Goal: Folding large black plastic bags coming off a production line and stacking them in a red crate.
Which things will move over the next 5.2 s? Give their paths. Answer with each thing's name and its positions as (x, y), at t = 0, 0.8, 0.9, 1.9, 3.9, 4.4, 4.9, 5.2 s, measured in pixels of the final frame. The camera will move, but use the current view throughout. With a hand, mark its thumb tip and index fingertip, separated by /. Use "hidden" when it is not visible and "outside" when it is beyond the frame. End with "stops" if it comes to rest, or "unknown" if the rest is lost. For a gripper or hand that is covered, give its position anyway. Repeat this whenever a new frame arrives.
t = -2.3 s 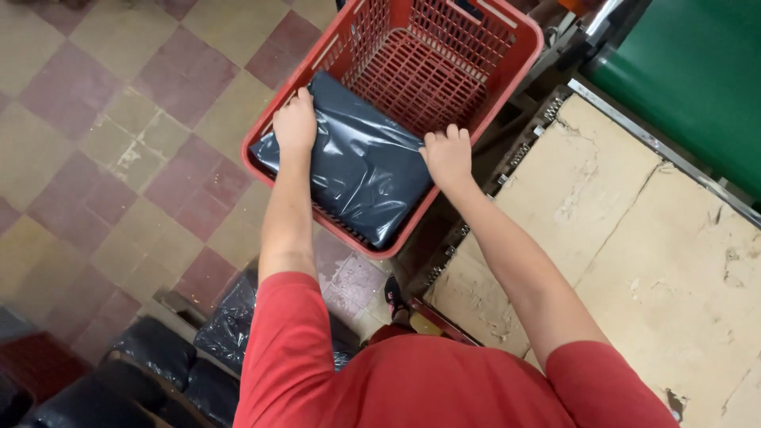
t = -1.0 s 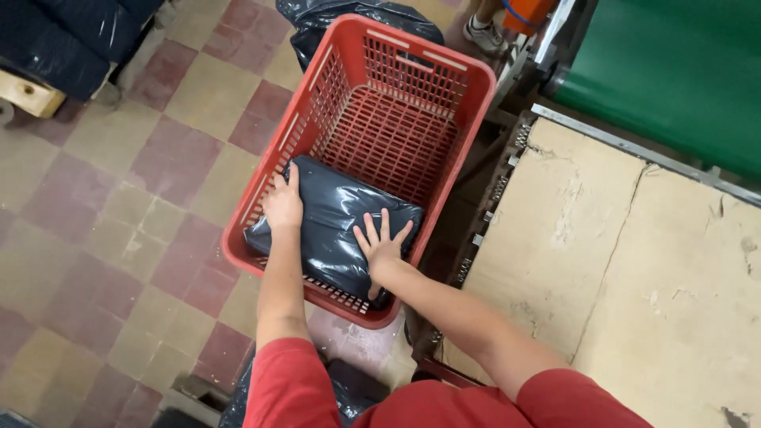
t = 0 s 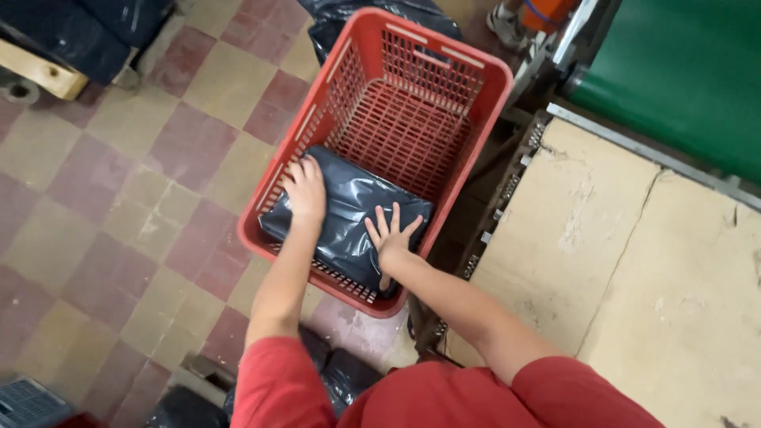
left hand: (313, 170)/(314, 155) (358, 255)/(350, 196) (357, 255)/(349, 197) (623, 346)/(609, 319) (614, 353)/(606, 330) (616, 353)/(608, 331) (618, 349)/(610, 329) (623, 344)/(614, 321)
right hand: (397, 262)/(364, 221) (405, 284)/(400, 252) (411, 287)/(405, 256) (750, 398)/outside unknown

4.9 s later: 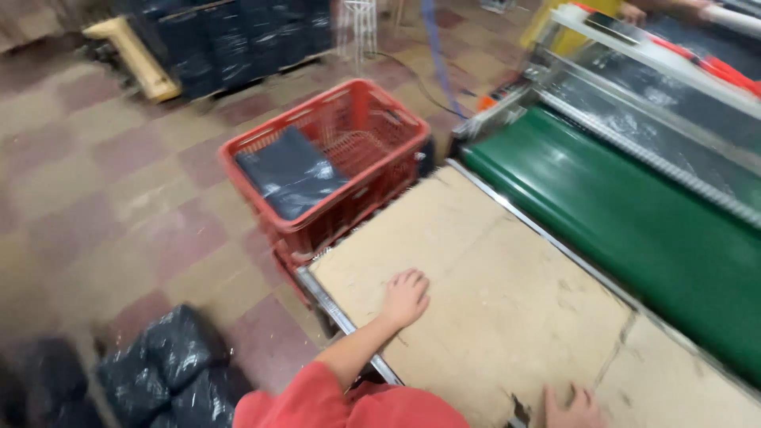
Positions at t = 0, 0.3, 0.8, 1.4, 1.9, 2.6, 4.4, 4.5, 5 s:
black plastic bag stack: hidden (659, 151) (659, 151) (620, 193) (535, 269) (502, 292) (597, 383) (593, 391) (619, 272)
left hand: (428, 298)/(427, 283) (432, 294)/(431, 277) (437, 292)/(437, 275) (520, 336)/(531, 318) (395, 264)/(398, 251) (366, 273)/(346, 260) (373, 257)/(371, 253) (393, 240)/(392, 239) (460, 233)/(440, 214)
right hand: (552, 385)/(573, 380) (556, 342)/(563, 337) (627, 266)/(598, 265) (618, 281)/(609, 275) outside outside outside outside (670, 426)/outside

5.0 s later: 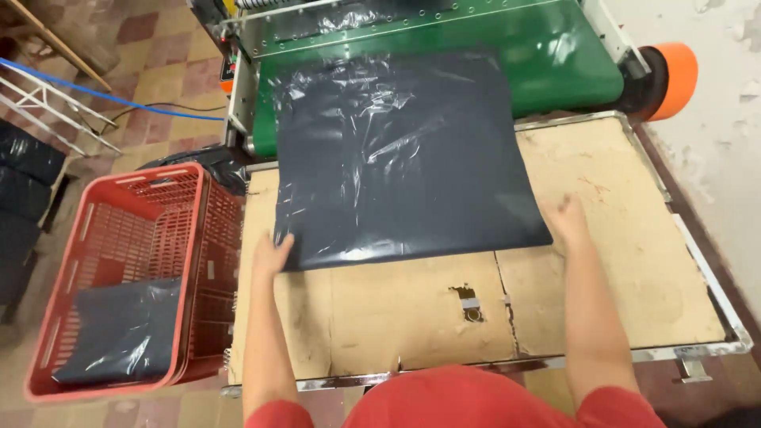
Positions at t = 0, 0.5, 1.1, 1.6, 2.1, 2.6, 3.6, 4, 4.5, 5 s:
black plastic bag stack: (402, 160) (402, 171) (413, 217) (415, 219) (417, 219) (407, 226) (414, 222) (417, 220) (415, 203) (402, 188)
left hand: (298, 231)/(273, 230) (276, 267)/(273, 271) (292, 317)/(271, 324) (283, 330)/(279, 335) (277, 337)/(274, 339) (289, 332)/(281, 327) (356, 294)/(336, 268) (370, 225)/(360, 204) (370, 118)/(369, 121) (354, 100)/(345, 104)
right hand: (538, 200)/(565, 193) (550, 232)/(557, 234) (563, 279)/(558, 274) (575, 272)/(576, 271) (577, 304)/(592, 290) (564, 304)/(567, 299) (475, 285)/(485, 255) (439, 218)/(453, 191) (400, 126)/(398, 110) (391, 121)/(395, 130)

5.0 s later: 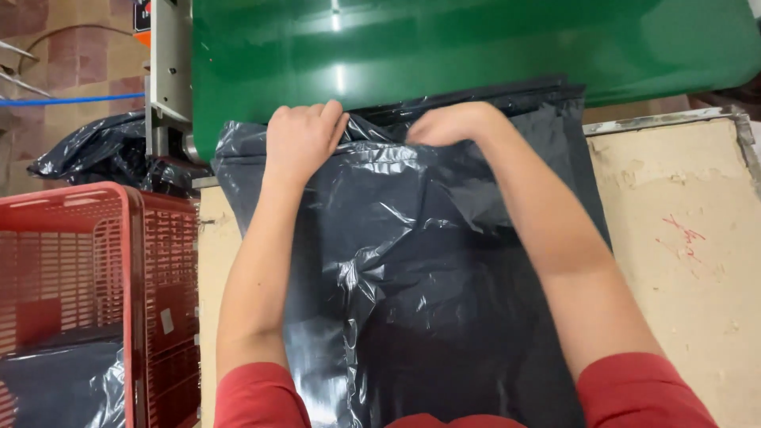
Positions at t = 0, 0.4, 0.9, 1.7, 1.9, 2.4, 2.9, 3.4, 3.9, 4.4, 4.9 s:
black plastic bag stack: (422, 262) (418, 263) (428, 255) (441, 249) (434, 241) (422, 249) (421, 249) (421, 254) (427, 282) (439, 301) (435, 267)
left hand: (344, 117)/(329, 124) (339, 101)/(325, 114) (341, 94)/(327, 102) (355, 99)/(343, 91) (370, 148)/(351, 128) (326, 163)/(318, 147) (261, 222)/(252, 228) (250, 213)/(247, 212) (316, 350)/(311, 329) outside/(338, 398) (376, 305)/(357, 273)
right hand: (405, 151)/(409, 152) (428, 183)/(412, 178) (459, 190)/(466, 184) (549, 112)/(554, 67) (509, 164)/(523, 119) (532, 142)/(545, 132) (569, 161)/(580, 156) (552, 156)/(567, 143) (502, 326)/(513, 306) (516, 417)/(520, 375) (480, 285)/(488, 253)

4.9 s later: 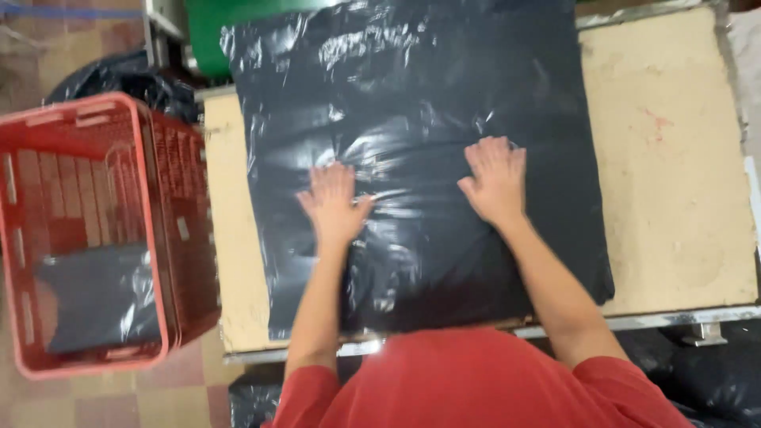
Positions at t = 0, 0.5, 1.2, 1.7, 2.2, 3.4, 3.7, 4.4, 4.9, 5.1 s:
black plastic bag stack: (422, 160) (420, 148) (420, 143) (424, 190) (423, 207) (439, 227) (440, 218) (424, 232) (442, 266) (467, 228)
left hand: (369, 198)/(350, 168) (388, 139)/(370, 106) (357, 134)/(352, 105) (253, 161)/(256, 137) (272, 132)/(283, 114) (397, 276)/(387, 248) (333, 272)/(298, 251) (325, 303)/(321, 267) (392, 287)/(396, 281) (400, 236)/(407, 230)
right hand: (464, 177)/(471, 145) (509, 51)/(555, 21) (535, 29)/(547, 15) (558, 123)/(555, 123) unknown

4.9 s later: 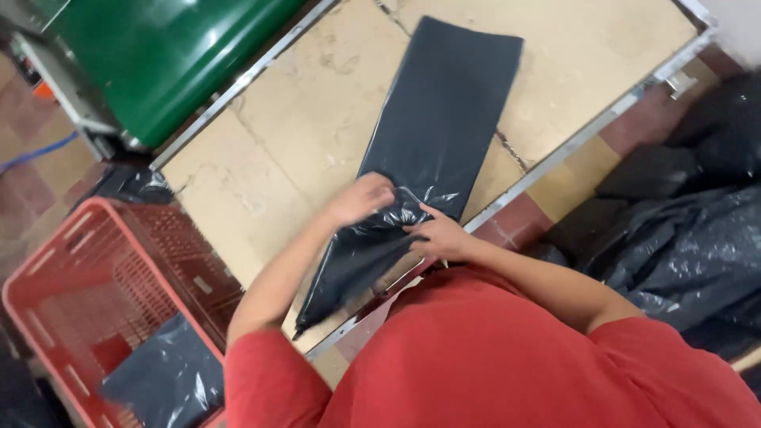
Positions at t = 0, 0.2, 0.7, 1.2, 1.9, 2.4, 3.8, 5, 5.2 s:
black plastic bag stack: (422, 160) (426, 116) (468, 103) (457, 141) outside outside (188, 416) stops
black plastic bag stack: hidden hidden (312, 148) (312, 148) (312, 148) (312, 148) (378, 195) (392, 197) (454, 240)
left hand: (393, 205)/(395, 201) (375, 163)/(380, 160) (403, 112)/(382, 108) (423, 178)/(404, 164) outside outside (304, 313)/(297, 324) (302, 382)/(267, 372) outside
right hand: (411, 246)/(408, 235) (452, 173)/(449, 181) (477, 162)/(474, 163) (486, 122)/(488, 104) (143, 381)/(139, 356) (181, 334)/(167, 325) (515, 140)/(535, 119) (579, 125)/(582, 118) (690, 85)/(684, 80)

